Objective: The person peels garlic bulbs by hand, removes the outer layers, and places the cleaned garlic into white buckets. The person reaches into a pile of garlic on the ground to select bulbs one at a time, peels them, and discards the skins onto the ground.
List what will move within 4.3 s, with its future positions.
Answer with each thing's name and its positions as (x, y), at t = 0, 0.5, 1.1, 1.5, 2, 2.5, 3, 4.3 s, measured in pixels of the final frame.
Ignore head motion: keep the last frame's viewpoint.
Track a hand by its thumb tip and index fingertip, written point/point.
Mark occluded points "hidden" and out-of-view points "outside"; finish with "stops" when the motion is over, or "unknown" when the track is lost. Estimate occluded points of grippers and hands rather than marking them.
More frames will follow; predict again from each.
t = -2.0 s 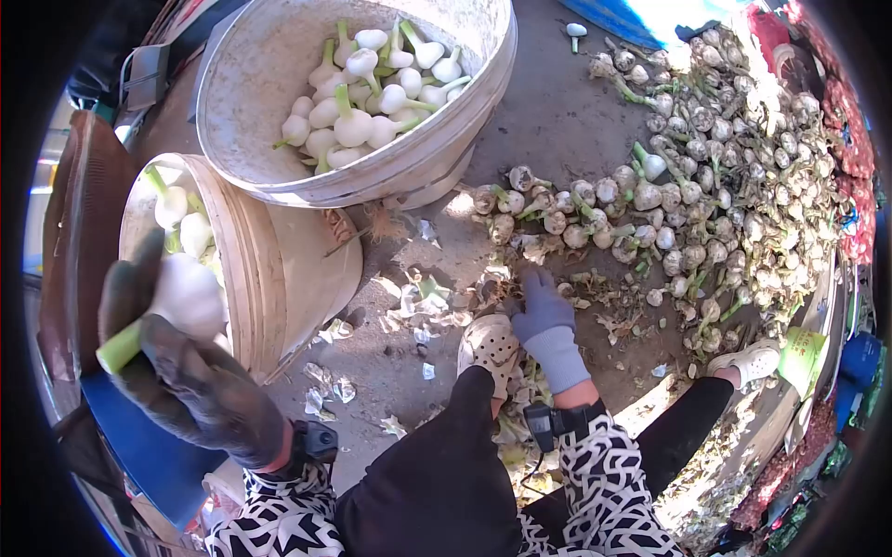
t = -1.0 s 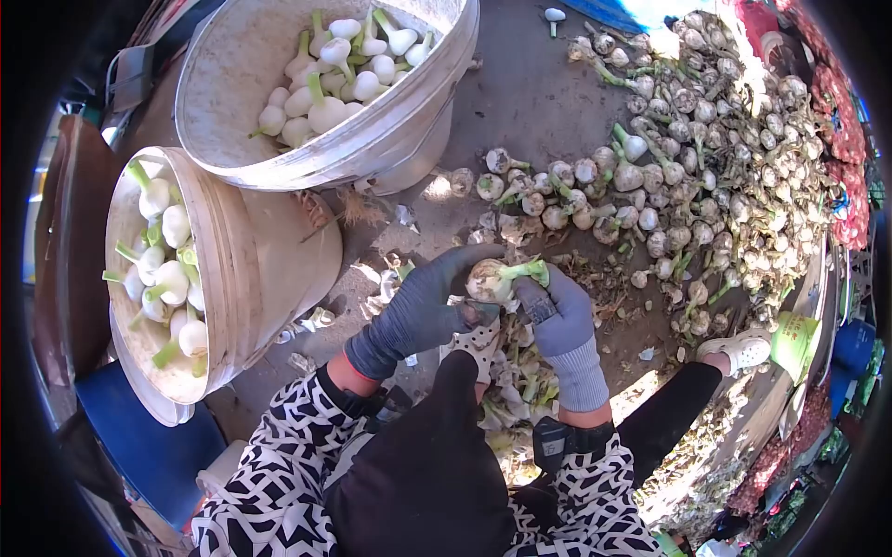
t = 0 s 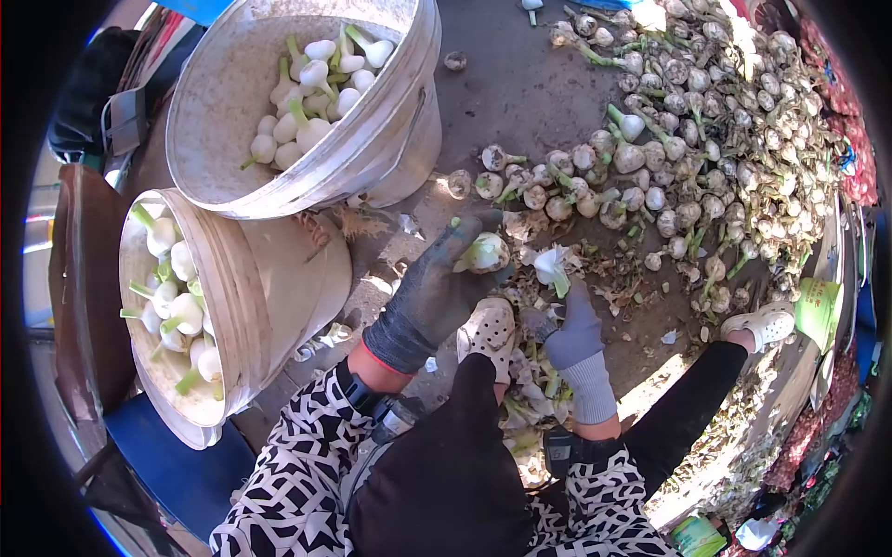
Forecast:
garlic bulb with green stem: (559, 207) (559, 207) (559, 207) (559, 207) (559, 207) (559, 207) (565, 200) (558, 279)
left hand: (465, 229)/(494, 220) (475, 230)/(496, 225) (453, 227)/(483, 230) (494, 252)/(504, 236) (462, 212)/(503, 203) (452, 209)/(480, 200) (469, 194)/(462, 109) (577, 247)/(572, 243)
right hand: (526, 310)/(551, 283) (476, 268)/(507, 233) (522, 304)/(554, 278) (509, 274)/(526, 260) (527, 291)/(544, 246) (534, 353)/(535, 352) (561, 212)/(577, 204) (594, 291)/(575, 275)

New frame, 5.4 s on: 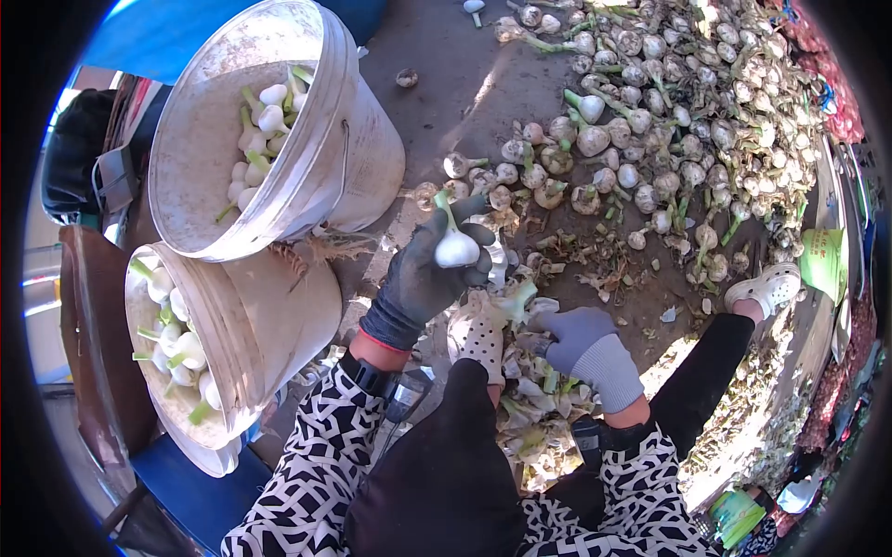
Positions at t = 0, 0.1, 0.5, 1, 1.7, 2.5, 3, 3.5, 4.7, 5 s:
garlic bulb with green stem: (456, 248) (452, 254) (481, 282) (453, 289) (428, 282) (460, 293) (448, 299) (471, 288) (431, 276) (423, 276)
left hand: (427, 206)/(481, 205) (420, 206)/(478, 207) (513, 300)/(491, 210) (457, 243)/(482, 251) (426, 226)/(494, 229) (447, 246)/(503, 250) (462, 261)/(504, 255) (464, 267)/(496, 243) (382, 235)/(454, 199) (387, 235)/(451, 203)
right hand: (534, 336)/(545, 325) (535, 325)/(547, 312) (499, 261)/(502, 260) (508, 292)/(488, 285) (509, 360)/(507, 351) (497, 289)/(489, 314) (488, 296)/(479, 321) (463, 323)/(484, 305) (524, 324)/(531, 285) (500, 329)/(498, 307)

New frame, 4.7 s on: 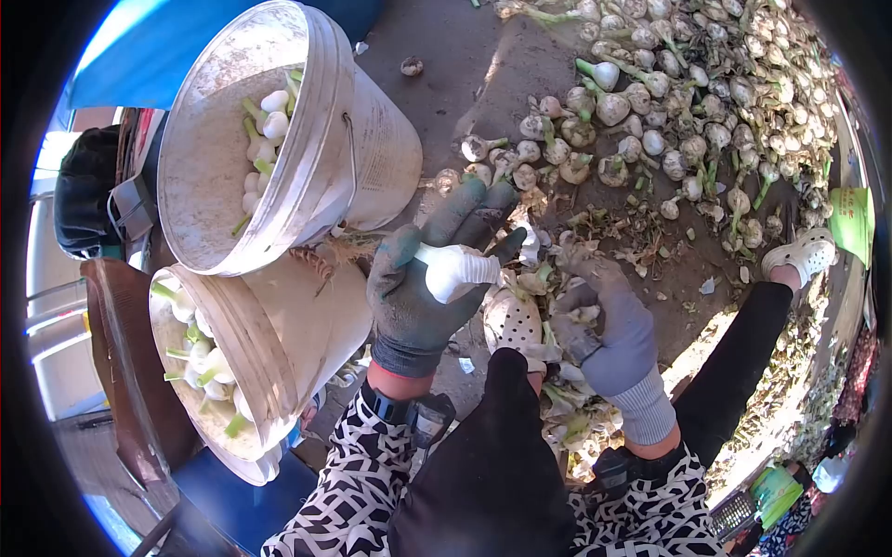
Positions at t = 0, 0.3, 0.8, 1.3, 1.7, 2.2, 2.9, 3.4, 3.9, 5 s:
garlic bulb with green stem: (449, 270) (443, 269) (194, 210) hidden hidden hidden hidden hidden hidden hidden
garlic bulb with green stem: (613, 170) (613, 170) (613, 170) (586, 236) (593, 259) (547, 273) (533, 260) (451, 220) (488, 217) (218, 359)
left hand: (398, 229)/(472, 182) (404, 229)/(469, 187) (125, 218)/(111, 179) (598, 276)/(587, 189) (595, 288)/(596, 210) (529, 195)/(558, 228) (516, 228)/(559, 217) (411, 191)/(451, 170) (460, 211)/(484, 198) (165, 355)/(191, 324)
right hand: (561, 310)/(565, 268) (535, 319)/(531, 294) (617, 240)/(631, 211) (618, 237)/(609, 214) (613, 242)/(615, 228) (591, 305)/(577, 294) (571, 328)/(591, 290) (604, 387)/(586, 368) (481, 266)/(521, 245) (576, 189)/(597, 180)

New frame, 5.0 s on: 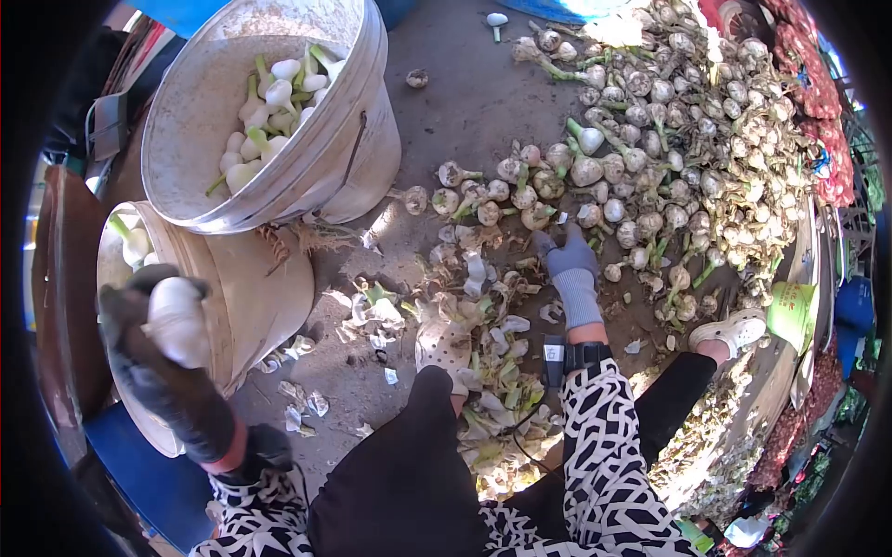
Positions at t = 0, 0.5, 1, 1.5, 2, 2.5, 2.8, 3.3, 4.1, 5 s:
garlic bulb with green stem: (535, 217) (500, 273) (470, 292) (446, 307) (436, 307) (433, 308) (400, 246) (102, 316) hidden hidden
garlic bulb with green stem: hidden (536, 245) (536, 245) (536, 245) (536, 245) (536, 245) (536, 245) (536, 245) (520, 299) (473, 289)
left hand: (123, 299)/(155, 272) (499, 312)/(488, 236) (476, 331)/(478, 289) (456, 308)/(468, 275) (417, 251)/(476, 289) (419, 243)/(482, 271) (377, 214)/(437, 209) (77, 319)/(67, 284) (529, 324)/(541, 261) (503, 280)/(508, 275)
right hand: (535, 237)/(555, 232) (515, 250)/(512, 251) (505, 314)/(487, 295) (461, 320)/(442, 308) (526, 393)/(490, 382) (477, 343)/(483, 331) (522, 450)/(507, 445) (556, 242)/(565, 256) (538, 283)/(534, 279) (544, 307)/(510, 305)

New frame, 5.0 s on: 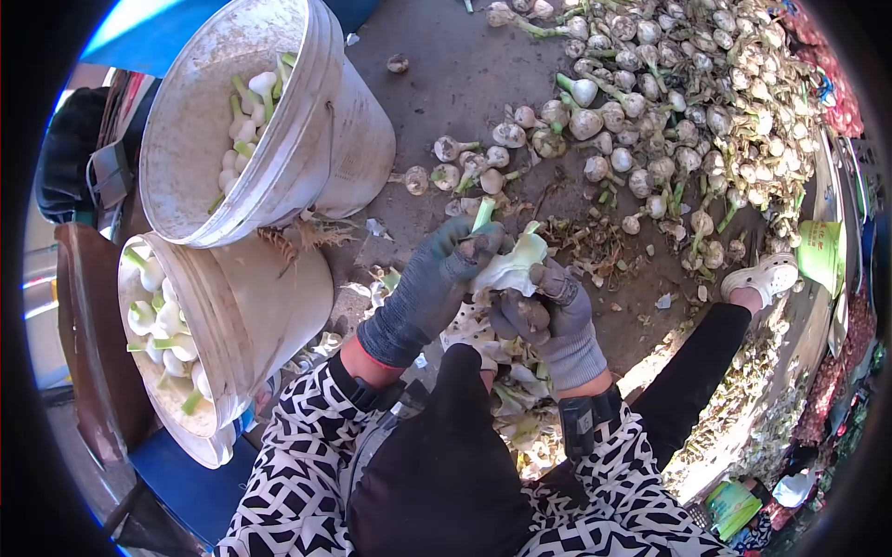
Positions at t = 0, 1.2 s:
garlic bulb with green stem: (477, 258) (474, 297)
left hand: (494, 241)/(504, 236) (497, 270)/(529, 254)
right hand: (545, 264)/(510, 267) (508, 298)/(510, 297)

